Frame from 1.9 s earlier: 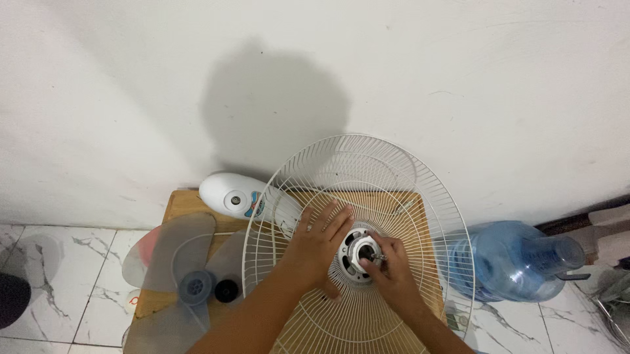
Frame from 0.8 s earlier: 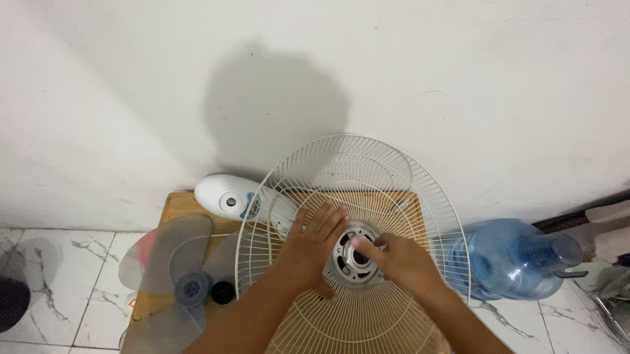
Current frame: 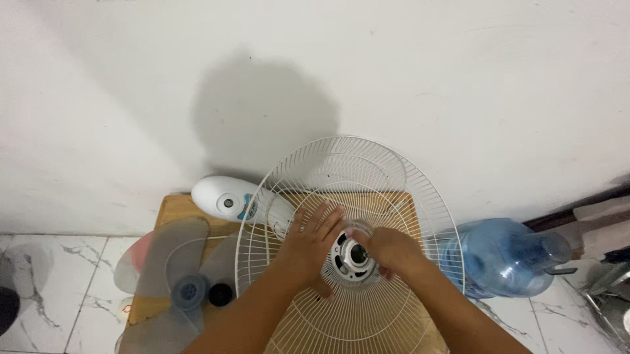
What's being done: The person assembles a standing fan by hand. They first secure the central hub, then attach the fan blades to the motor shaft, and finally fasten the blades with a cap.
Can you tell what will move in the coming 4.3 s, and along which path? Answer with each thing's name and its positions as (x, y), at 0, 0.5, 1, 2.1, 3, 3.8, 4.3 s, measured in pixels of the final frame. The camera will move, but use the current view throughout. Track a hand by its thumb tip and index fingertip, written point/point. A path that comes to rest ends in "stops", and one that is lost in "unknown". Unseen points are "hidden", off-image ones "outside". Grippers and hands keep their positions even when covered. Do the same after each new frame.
white plastic lock nut: (357, 255) (359, 254) (345, 254) (355, 257) (347, 256) (341, 262) (352, 267)
white wire fan guard: (351, 257) (353, 256) (347, 258) (348, 257) (346, 260) (342, 268) (351, 267)
left hand: (325, 306)/(343, 219) (328, 307)/(341, 219) (322, 309)/(340, 221) (320, 308)/(339, 221) (316, 312)/(337, 225) (324, 263)/(335, 235) (336, 261)/(346, 230)
right hand: (349, 232)/(373, 257) (360, 208)/(370, 214) (338, 266)/(355, 229) (351, 236)/(366, 231) (339, 271)/(356, 228) (329, 275)/(355, 253) (347, 249)/(372, 257)

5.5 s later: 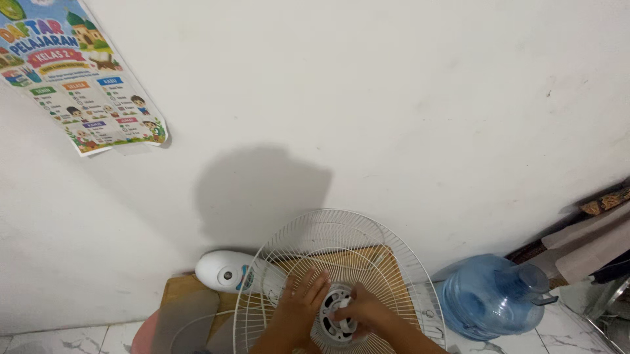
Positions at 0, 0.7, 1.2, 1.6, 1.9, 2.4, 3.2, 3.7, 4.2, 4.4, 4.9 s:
white plastic lock nut: (343, 313) (419, 315) (368, 347) (378, 349) (375, 350) outside outside outside outside outside (384, 340)
left hand: (317, 352)/(326, 284) outside/(328, 283) outside/(325, 281) outside/(328, 279) (323, 337)/(312, 263) (251, 311)/(249, 258) (249, 308)/(245, 257) outside/(333, 286) outside/(333, 283) outside/(333, 283) outside/(336, 284)
right hand: (333, 316)/(348, 295) (409, 314)/(414, 303) outside/(359, 314) outside/(360, 313) outside/(358, 311) outside/(363, 311) outside/(362, 315) outside/(360, 314) outside/(360, 311) outside/(360, 310) outside/(366, 297)

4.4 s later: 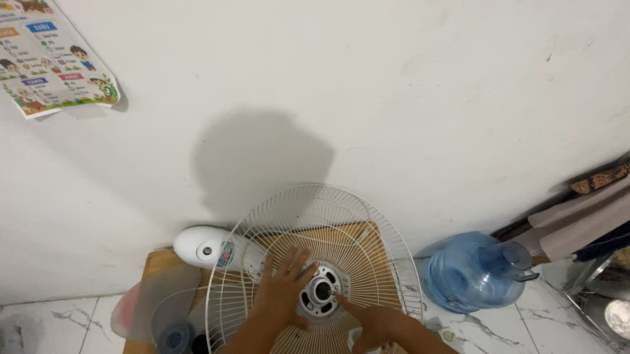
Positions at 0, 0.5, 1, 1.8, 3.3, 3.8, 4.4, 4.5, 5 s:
white plastic lock nut: (356, 339) (365, 323) (377, 332) (377, 335) (324, 290) stops
left hand: (306, 339)/(315, 265) (297, 341)/(319, 266) (299, 337)/(319, 266) (296, 334)/(321, 267) stops
right hand: (358, 353)/(343, 292) (364, 341)/(349, 280) (375, 351)/(347, 294) (376, 351)/(345, 292) (327, 315)/(325, 274) (324, 315)/(322, 273) stops

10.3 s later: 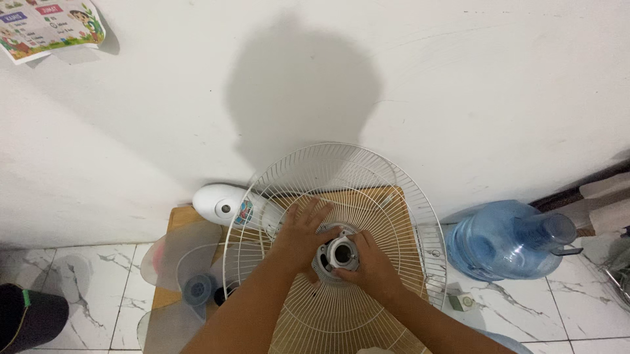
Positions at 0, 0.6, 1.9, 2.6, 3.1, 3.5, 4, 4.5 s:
right hand: (332, 275)/(344, 237) (340, 278)/(347, 239) (349, 278)/(339, 237) (348, 277)/(339, 237) (333, 276)/(349, 242) (345, 287)/(347, 226) (345, 282)/(355, 230) (348, 278)/(336, 238)

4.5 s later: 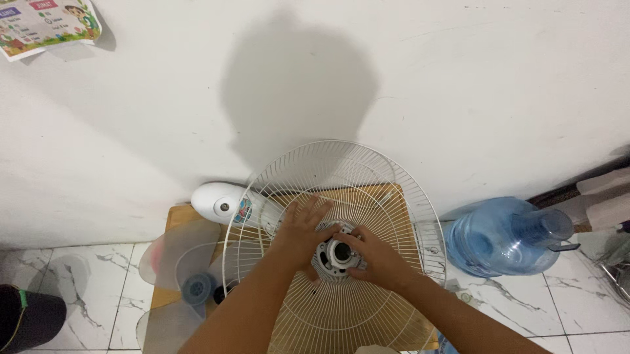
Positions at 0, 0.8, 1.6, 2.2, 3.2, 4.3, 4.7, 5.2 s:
right hand: (347, 276)/(335, 236) (325, 249)/(355, 241) (346, 274)/(340, 231) (342, 277)/(335, 234) (346, 274)/(341, 227) (334, 275)/(352, 242) (346, 275)/(340, 232) (336, 278)/(353, 237)

